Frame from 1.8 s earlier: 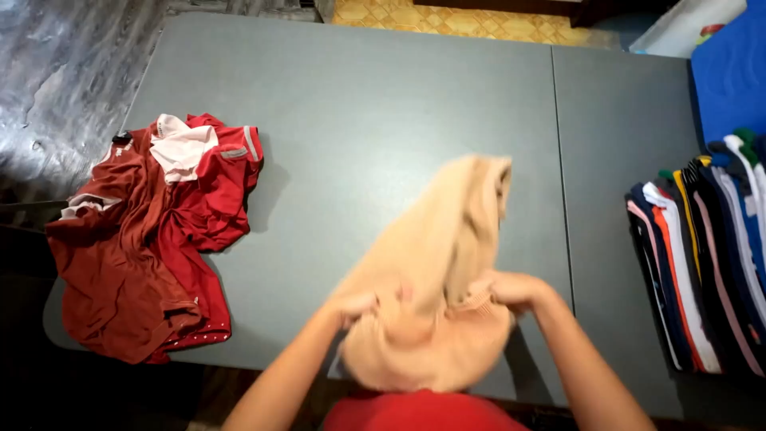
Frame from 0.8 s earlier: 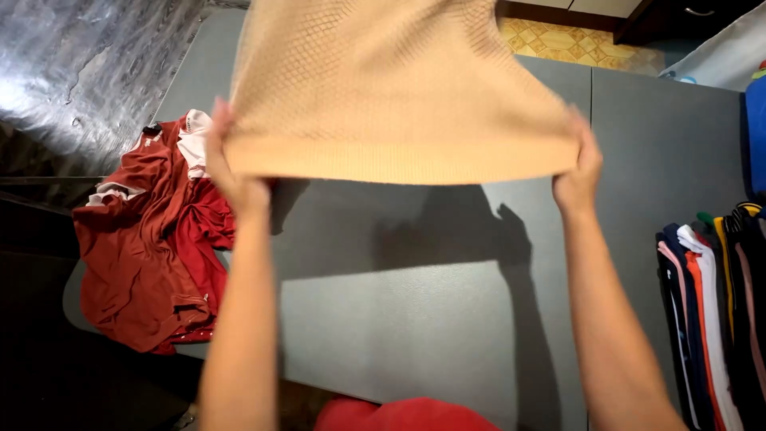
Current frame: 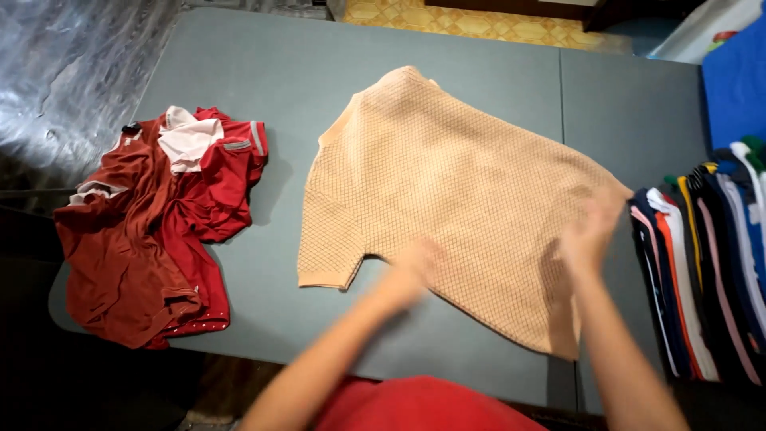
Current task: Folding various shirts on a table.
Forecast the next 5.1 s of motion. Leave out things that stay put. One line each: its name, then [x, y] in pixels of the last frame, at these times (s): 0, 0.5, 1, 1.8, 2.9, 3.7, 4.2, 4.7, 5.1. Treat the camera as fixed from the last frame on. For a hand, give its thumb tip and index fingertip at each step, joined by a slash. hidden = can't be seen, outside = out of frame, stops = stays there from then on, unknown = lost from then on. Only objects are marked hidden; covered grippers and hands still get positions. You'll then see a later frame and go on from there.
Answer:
beige knit shirt: [452, 201] [449, 205] [434, 249] [422, 206] [415, 212] [429, 223] [429, 223] [417, 262] [426, 234]
left hand: [428, 265]/[443, 252] [312, 241]/[311, 226] [292, 281]/[281, 281] [374, 169]/[356, 142] [395, 133]/[367, 102] [353, 228]/[330, 197] [289, 359]/[309, 310] [293, 305]/[292, 316] [302, 247]/[289, 246]
right hand: [573, 221]/[581, 204] [503, 291]/[515, 264] [504, 276]/[508, 278] [411, 53]/[415, 55] [423, 84]/[432, 90] [523, 285]/[540, 259] [549, 358]/[543, 320] [583, 347]/[576, 347] [573, 280]/[577, 284]

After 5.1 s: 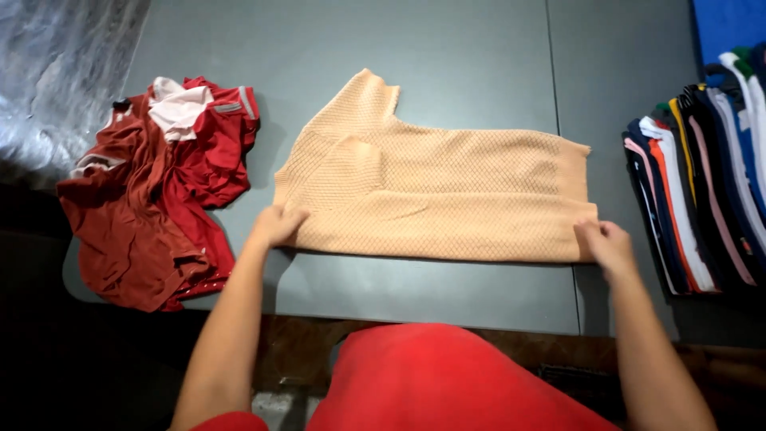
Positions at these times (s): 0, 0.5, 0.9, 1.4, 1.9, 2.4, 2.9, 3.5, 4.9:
beige knit shirt: [431, 192] [429, 204] [423, 202] [429, 212] [437, 207] [439, 207] [441, 217] [433, 223] [420, 214]
left hand: [307, 215]/[294, 217] [291, 257]/[274, 250] [292, 239]/[274, 224] [333, 192]/[325, 174] [353, 131]/[323, 113] [372, 84]/[365, 79] [334, 233]/[341, 219] [338, 161]/[309, 143] [469, 233]/[463, 198]
right hand: [582, 221]/[585, 225] [585, 270]/[593, 280] [584, 245]/[594, 253] [543, 194]/[557, 179] [569, 134]/[580, 119] [583, 136]/[586, 131] [598, 203]/[602, 195] [583, 181]/[599, 171] [571, 199]/[592, 207]

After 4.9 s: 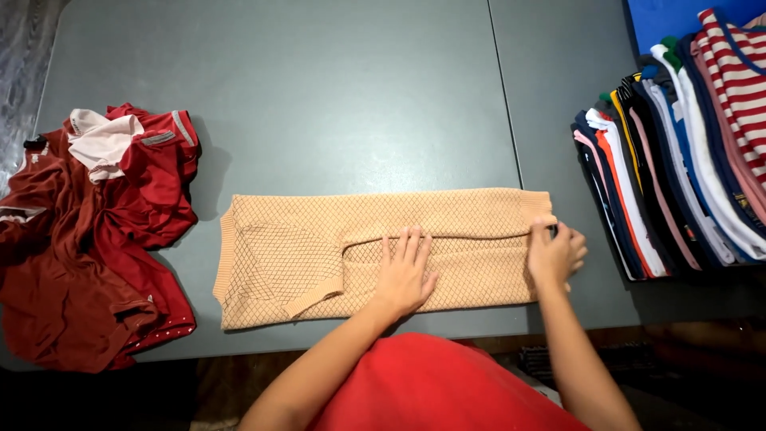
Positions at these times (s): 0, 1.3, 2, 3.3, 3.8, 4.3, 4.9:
beige knit shirt: [385, 251] [374, 248] [367, 259] [371, 247] [423, 193] [410, 241] [505, 264]
left hand: [436, 273]/[426, 235] [261, 238]/[305, 230] [292, 257]/[284, 236] [418, 251]/[382, 241] [325, 184]/[376, 187] [365, 232]/[360, 227] [437, 232]/[449, 209]
right hand: [536, 221]/[558, 226] [317, 235]/[317, 241] [391, 271]/[390, 245] [425, 221]/[427, 219] [412, 290]/[403, 280] [447, 246]/[472, 227] [587, 268]/[564, 216]

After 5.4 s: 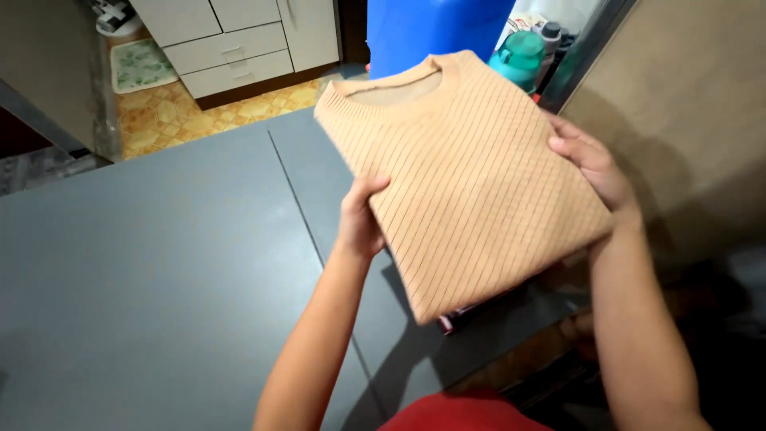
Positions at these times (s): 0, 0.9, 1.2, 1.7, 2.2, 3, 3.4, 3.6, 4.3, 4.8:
beige knit shirt: [467, 186] [534, 163] [531, 152] [346, 149] stops
rust shirt with pale sleeves: outside outside outside outside outside outside outside outside outside [185, 313]
left hand: [381, 181]/[401, 159] [437, 175]/[429, 157] [440, 169]/[397, 124] [495, 159]/[471, 122] [413, 227]/[398, 188] outside outside outside outside/[147, 400] [266, 353]/[269, 348]
right hand: [550, 145]/[522, 119] [583, 189]/[586, 172] [589, 193]/[589, 180] [476, 211]/[498, 152] [436, 220]/[443, 175] outside outside outside [112, 357]/[61, 353] [270, 349]/[269, 335]

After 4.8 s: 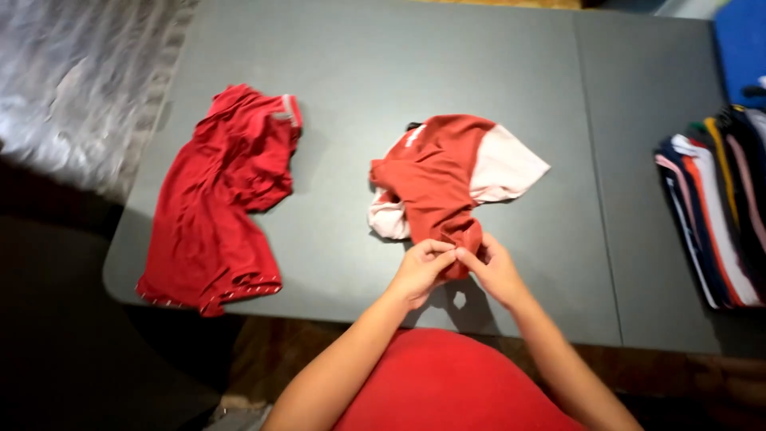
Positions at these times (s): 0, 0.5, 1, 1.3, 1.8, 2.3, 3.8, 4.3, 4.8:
rust shirt with pale sleeves: [440, 186] [481, 179] [519, 183] [533, 201] [566, 198] [581, 200] [479, 227] [503, 215] [489, 223]
left hand: [451, 252]/[453, 250] [450, 164]/[454, 162] [508, 195]/[523, 179] [540, 236]/[519, 200] [552, 229]/[535, 180] [558, 238]/[542, 243] [438, 225]/[439, 223] [461, 244]/[449, 210] [435, 191]/[465, 187]
right hand: [461, 251]/[458, 238] [539, 263]/[534, 230] [606, 199]/[592, 189] [591, 222]/[580, 205] [611, 195]/[605, 175] [604, 162]/[629, 136] [509, 219]/[512, 217] [586, 162]/[576, 164] [533, 207]/[503, 222]

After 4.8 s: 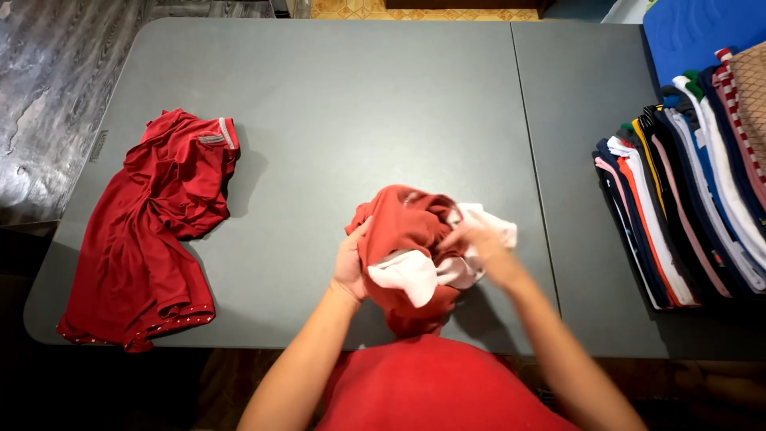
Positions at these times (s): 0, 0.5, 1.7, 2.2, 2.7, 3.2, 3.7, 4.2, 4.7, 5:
rust shirt with pale sleeves: [413, 251] [441, 243] [426, 253] [411, 247] [429, 237] [473, 251] [436, 269] [429, 262] [411, 251] [412, 255]
left hand: [371, 218]/[401, 213] [391, 283]/[414, 263] [387, 275]/[405, 234] [351, 258]/[362, 253] [392, 296]/[397, 256] [388, 237]/[385, 220] [338, 219]/[351, 226] [342, 256]/[348, 252] [260, 250]/[256, 239] [271, 270]/[266, 250]
right hand: [470, 231]/[445, 245] [522, 174]/[497, 182] [523, 198]/[508, 184] [431, 224]/[424, 213] [379, 257]/[394, 258] [571, 229]/[543, 217] [552, 234]/[543, 226] [507, 237]/[503, 227] [562, 259]/[569, 245] [546, 269]/[546, 254]

